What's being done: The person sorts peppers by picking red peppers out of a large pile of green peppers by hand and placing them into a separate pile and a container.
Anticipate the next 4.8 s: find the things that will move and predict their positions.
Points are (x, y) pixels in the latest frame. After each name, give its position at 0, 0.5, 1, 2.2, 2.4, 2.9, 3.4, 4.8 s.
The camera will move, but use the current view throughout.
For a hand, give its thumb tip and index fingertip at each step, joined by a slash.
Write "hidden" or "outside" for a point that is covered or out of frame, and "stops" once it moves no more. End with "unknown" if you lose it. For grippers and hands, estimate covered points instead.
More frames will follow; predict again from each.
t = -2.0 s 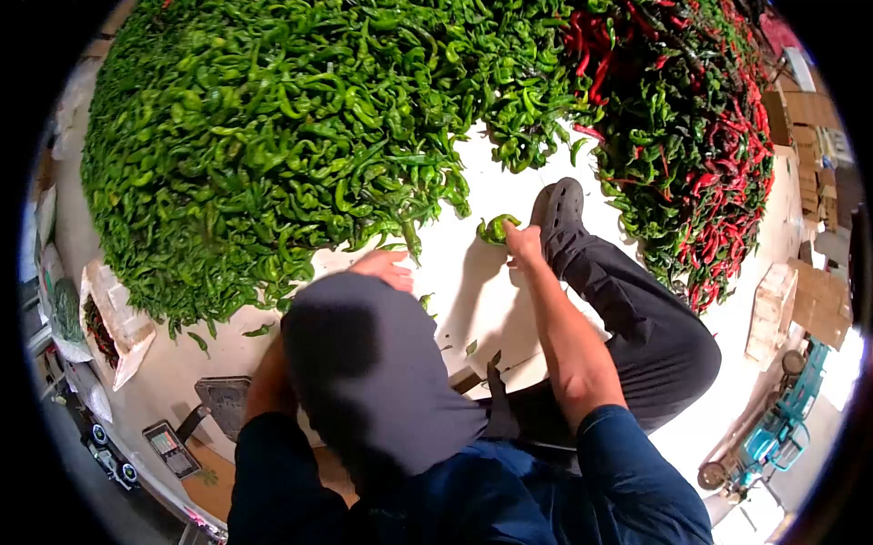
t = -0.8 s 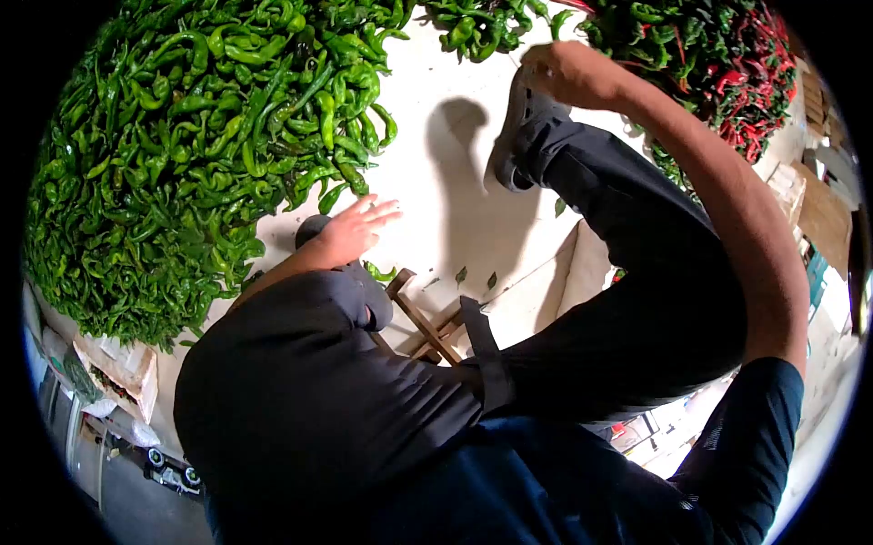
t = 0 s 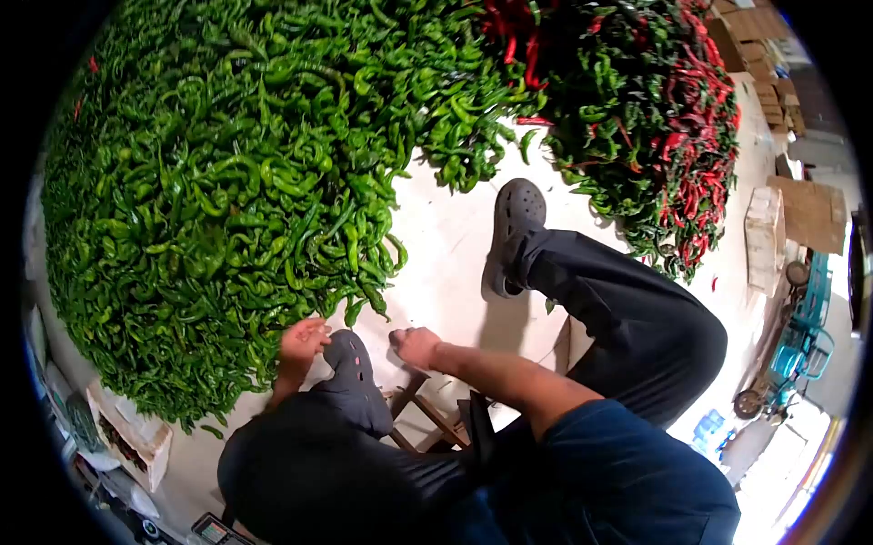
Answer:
left hand: (320, 330)/(323, 320) (343, 372)/(341, 357) (481, 284)/(488, 249) (400, 90)/(410, 76) (266, 106)/(286, 79) (435, 56)/(442, 41) (409, 70)/(408, 68) (384, 95)/(384, 96)
right hand: (407, 357)/(402, 346) (333, 303)/(310, 263) (497, 166)/(518, 156) (395, 104)/(414, 100) (288, 156)/(299, 122) (452, 103)/(476, 83) (467, 109)/(472, 94) (384, 130)/(394, 116)

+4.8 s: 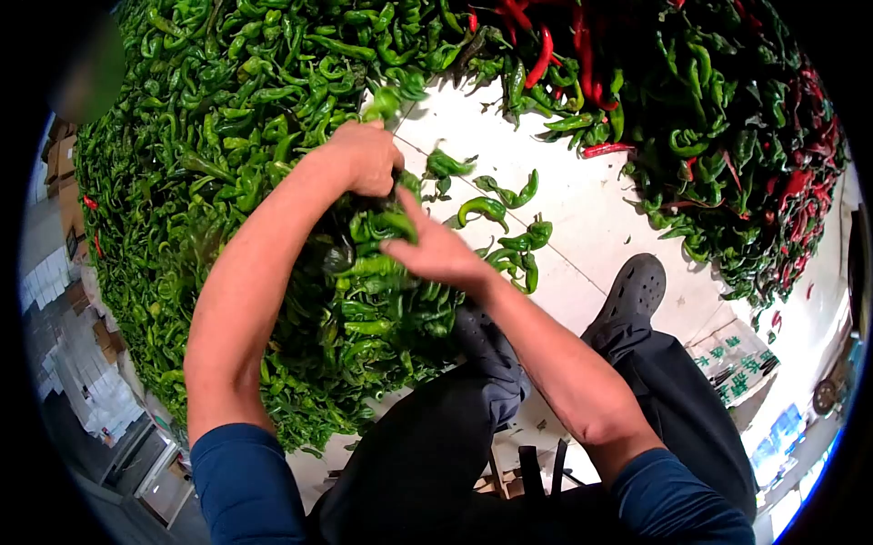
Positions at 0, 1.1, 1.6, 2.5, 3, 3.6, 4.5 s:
dark green pepper: hidden hidden hidden (449, 182) hidden hidden (595, 294)
left hand: (379, 185)/(385, 174) (442, 153)/(462, 142) (370, 181)/(395, 151) (403, 211)/(406, 185) (384, 220)/(385, 199) (389, 198)/(391, 180) (509, 291)/(507, 280)
right hand: (390, 250)/(406, 201) (485, 235)/(504, 217) (436, 258)/(443, 237) (452, 196)/(438, 160) (524, 203)/(520, 193) (472, 236)/(449, 223) (609, 291)/(604, 272)

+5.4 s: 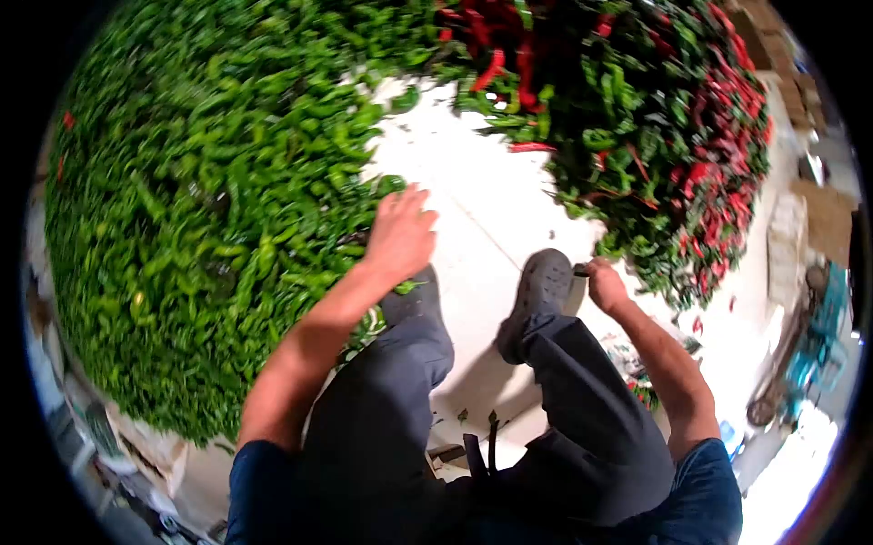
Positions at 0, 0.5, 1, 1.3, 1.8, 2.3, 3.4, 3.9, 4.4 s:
slender red pepper: (532, 147) (532, 147) (519, 139) (438, 168) (417, 199) (416, 190) (404, 209) (421, 235) (401, 233)
curved red pepper: (490, 71) (490, 71) (490, 71) (490, 71) (490, 71) (490, 71) (459, 108) (422, 181) (406, 185)
left hand: (431, 233)/(433, 215) (421, 220)/(425, 203) (446, 222)/(450, 210) (445, 154)/(451, 149) (413, 151)/(420, 155) (410, 145)/(416, 139) (409, 163)/(400, 162) (421, 193)/(417, 177) (416, 200)/(416, 191)
right hand: (594, 282)/(586, 275) (689, 380)/(692, 372) (525, 164)/(524, 150) (451, 179)/(453, 166) (513, 55)/(548, 58) (451, 151)/(452, 145) (461, 116)/(473, 113) (424, 198)/(422, 183) (476, 218)/(475, 204)

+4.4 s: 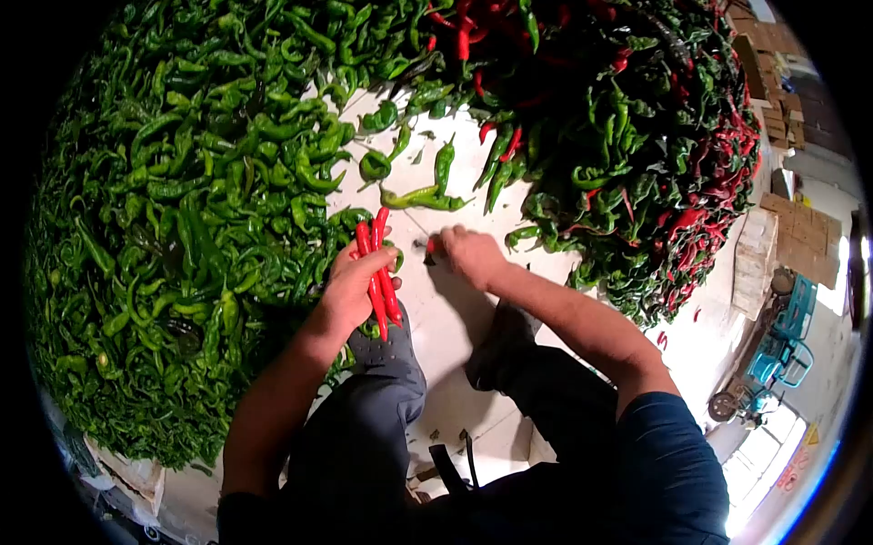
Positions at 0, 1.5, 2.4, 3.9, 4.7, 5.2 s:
slender red pepper: (374, 283) (369, 265) (373, 265) (370, 270) (489, 310) (570, 377)
curved red pepper: (379, 232) (373, 218) (381, 222) (374, 229) (456, 237) hidden
small bunch of red peppers: hidden (509, 237) (523, 219) (495, 113) (495, 248) (555, 288)
left hand: (391, 251)/(390, 236) (386, 238)/(385, 225) (393, 244)/(394, 230) (387, 247)/(386, 240) (462, 234)/(474, 226) (528, 322)/(559, 286)
right hand: (452, 257)/(451, 241) (518, 220)/(514, 212) (527, 232)/(524, 223) (502, 120)/(509, 116) (484, 281)/(492, 261) (508, 359)/(560, 277)

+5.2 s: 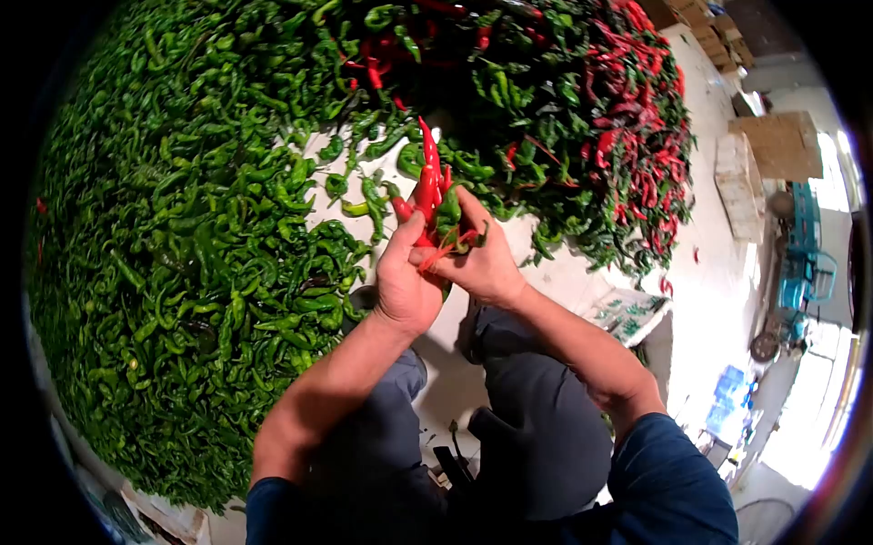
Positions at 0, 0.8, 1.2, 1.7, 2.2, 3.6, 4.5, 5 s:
slender red pepper: (427, 218) (623, 389) hidden hidden hidden hidden hidden hidden
small bunch of red peppers: (434, 191) (626, 387) hidden hidden hidden hidden hidden hidden
large bunch of red peppers: hidden hidden hidden (371, 57) (357, 73) (384, 132) (444, 137) (431, 186)
left hand: (411, 211)/(438, 190) (402, 276)/(407, 277) (366, 218)/(373, 217) (323, 186)/(333, 186) (346, 197)/(356, 196) (333, 194)/(336, 184) (391, 177)/(401, 162) (374, 191)/(385, 178)
right hand: (421, 257)/(447, 190) (644, 391)/(648, 371) (450, 170)/(462, 128) (348, 82)/(384, 61) (355, 58)/(360, 61) (367, 148)/(371, 143) (442, 124)/(421, 127) (434, 175)/(417, 167)

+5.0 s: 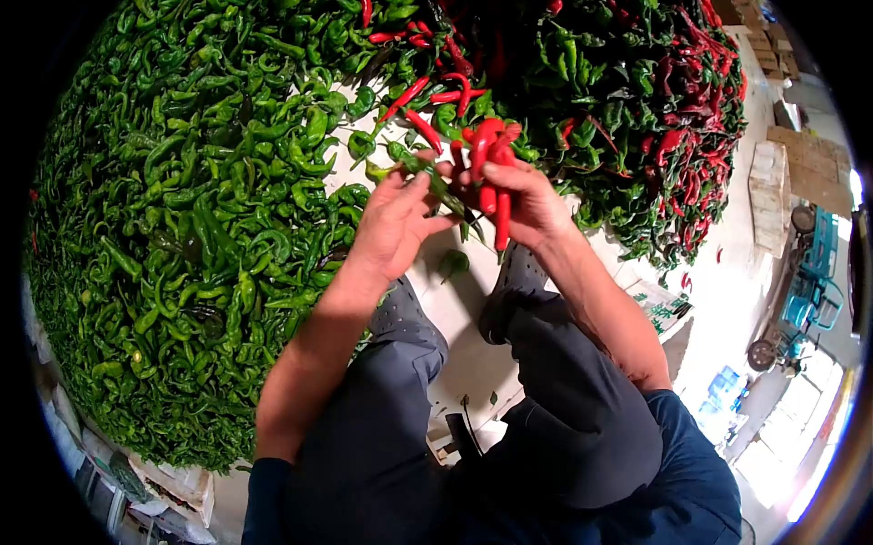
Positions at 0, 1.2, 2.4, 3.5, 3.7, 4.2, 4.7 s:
pair of red peppers: (413, 114) (413, 114) (421, 110) (374, 148) (395, 155) (417, 180) (380, 199)
bunch of red peppers: hidden hidden (481, 102) (491, 110) (520, 125) (469, 186) (476, 212)
left hand: (418, 172)/(432, 154) (377, 198)/(385, 194) (415, 122)/(401, 114) (388, 137)/(393, 132) (408, 141)/(415, 135) (434, 164)/(446, 156) (417, 212)/(414, 196)
right hand: (498, 164)/(473, 146) (496, 171)/(494, 156) (467, 130)/(466, 125) (479, 94)/(477, 88) (508, 100)/(492, 94) (458, 155)/(446, 156) (442, 180)/(445, 177)

